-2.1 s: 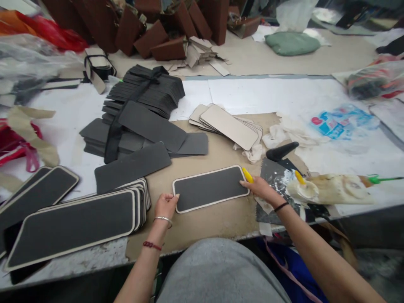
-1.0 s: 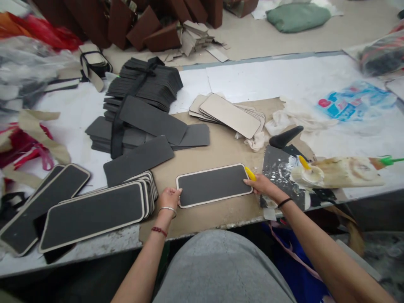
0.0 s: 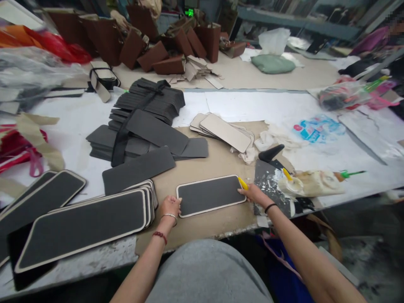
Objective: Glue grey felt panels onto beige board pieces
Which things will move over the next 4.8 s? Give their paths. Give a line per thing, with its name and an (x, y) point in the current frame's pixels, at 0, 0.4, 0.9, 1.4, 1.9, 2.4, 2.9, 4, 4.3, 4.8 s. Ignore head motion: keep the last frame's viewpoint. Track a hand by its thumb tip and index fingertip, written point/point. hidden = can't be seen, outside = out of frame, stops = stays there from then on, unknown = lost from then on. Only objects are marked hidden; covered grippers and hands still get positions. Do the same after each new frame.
yellow glue brush: (243, 183) (240, 181) (238, 171) (221, 129) (230, 128) (231, 122) (229, 121) (224, 129) (227, 132) (243, 129)
stack of beige boards: (222, 133) (222, 133) (222, 133) (222, 133) (226, 134) (229, 136) (229, 136) (215, 130) (217, 133) (222, 128)
beige board: (225, 132) (225, 132) (225, 132) (225, 132) (228, 133) (231, 135) (231, 135) (217, 134) (218, 138) (218, 149)
left hand: (182, 197)/(177, 202) (180, 198)/(177, 202) (178, 203)/(174, 203) (168, 205)/(167, 204) (183, 193)/(182, 193) (221, 156)/(216, 154) (224, 130)/(221, 135) (207, 132)/(203, 124) (205, 133)/(207, 125) (206, 128)/(206, 123)
right hand: (239, 190)/(243, 196) (237, 190)/(242, 194) (234, 176)/(238, 181) (217, 140)/(224, 133) (225, 135)/(233, 133) (226, 127)/(234, 128) (225, 125)/(232, 128) (225, 133)/(227, 129) (231, 136)/(231, 131) (241, 133)/(245, 131)

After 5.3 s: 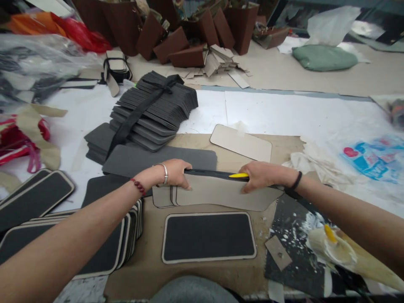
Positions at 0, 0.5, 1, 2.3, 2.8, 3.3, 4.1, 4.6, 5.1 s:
yellow glue brush: (240, 175) (229, 167) (230, 174) (264, 196) (264, 196) outside (351, 265) (381, 291) outside
stack of beige boards: (218, 189) (214, 187) (217, 196) (215, 201) stops
beige board: (224, 193) (221, 188) (222, 196) (221, 201) (216, 201) stops
left hand: (188, 187)/(191, 173) (189, 184)/(190, 175) (191, 192)/(192, 180) (173, 205)/(163, 193) (184, 205)/(176, 192) (183, 219)/(184, 208) (186, 219)/(184, 206) (185, 218)/(184, 205) (181, 220)/(183, 212)
right hand: (244, 191)/(244, 184) (236, 184)/(236, 178) (237, 192)/(236, 184) (257, 196)/(266, 204) (258, 198)/(265, 201) outside (340, 268)/(341, 274) unknown

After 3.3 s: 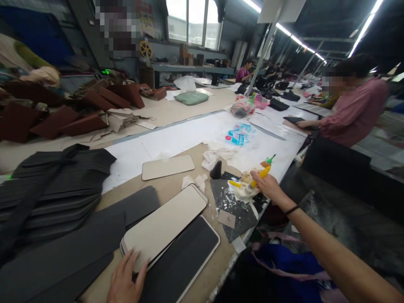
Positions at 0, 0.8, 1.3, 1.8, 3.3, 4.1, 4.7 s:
yellow glue brush: (260, 176) (242, 191) (250, 192) (260, 194) (192, 192) (146, 221) (151, 215)
left hand: (143, 265)/(142, 255) (144, 261)/(140, 253) (145, 263)/(139, 253) (140, 268)/(140, 259) (137, 274)/(141, 264) stops
right hand: (251, 171)/(253, 181) (240, 197)/(244, 199) unknown

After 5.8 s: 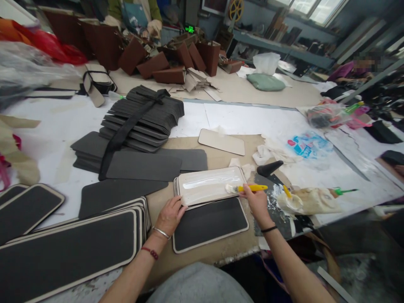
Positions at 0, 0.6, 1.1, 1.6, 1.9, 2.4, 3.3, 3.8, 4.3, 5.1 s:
yellow glue brush: (249, 189) (203, 181) (262, 175) (263, 182) (239, 168) (216, 159) (236, 180) (251, 195) (246, 185) (242, 176)
grey felt panel: (145, 164) (145, 164) (145, 164) (145, 164) (145, 164) (145, 164) (189, 173) (222, 180) (209, 217) (213, 185)
right hand: (243, 184)/(243, 187) (200, 177)/(200, 180) (256, 171)/(255, 173) (258, 179)/(258, 182) (232, 166)/(233, 169) (209, 156)/(211, 162) unknown

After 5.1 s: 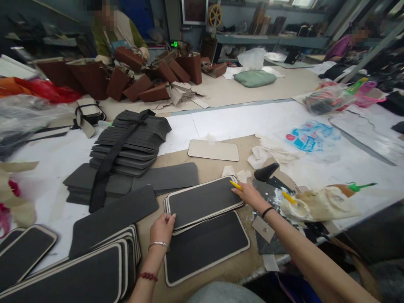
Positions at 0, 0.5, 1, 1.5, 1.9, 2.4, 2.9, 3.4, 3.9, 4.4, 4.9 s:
yellow glue brush: (236, 185) (238, 185) (235, 185) (235, 185) (237, 184) (246, 177) (257, 169) (263, 195) (254, 230) (247, 224) (245, 222)
beige board: (205, 202) (205, 202) (205, 202) (205, 202) (205, 203) (205, 201) (212, 189) (208, 215) (205, 259) (205, 256) (206, 250)
grey felt panel: (205, 201) (207, 200) (204, 202) (203, 202) (206, 200) (206, 200) (212, 188) (210, 213) (206, 256) (205, 253) (207, 248)
left hand: (174, 215)/(172, 225) (174, 214)/(172, 224) (173, 215)/(171, 225) (172, 214)/(171, 215) (173, 212)/(170, 214) (178, 210)/(175, 212) (178, 202)/(178, 201) (169, 226)/(169, 224) (168, 278)/(169, 274) (171, 270)/(165, 275) (169, 266)/(161, 279)

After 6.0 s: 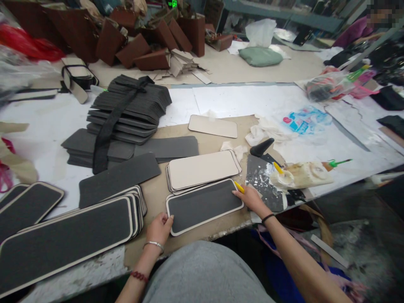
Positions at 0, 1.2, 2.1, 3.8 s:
yellow glue brush: (240, 188) (221, 154) (246, 151) (295, 174)
left hand: (172, 216)/(168, 225) (178, 191)/(183, 185) (178, 190)/(184, 186) (180, 192)/(179, 188)
right hand: (235, 191)/(238, 194) (216, 152)/(216, 154) (241, 149)/(241, 152) (291, 174)/(290, 175)

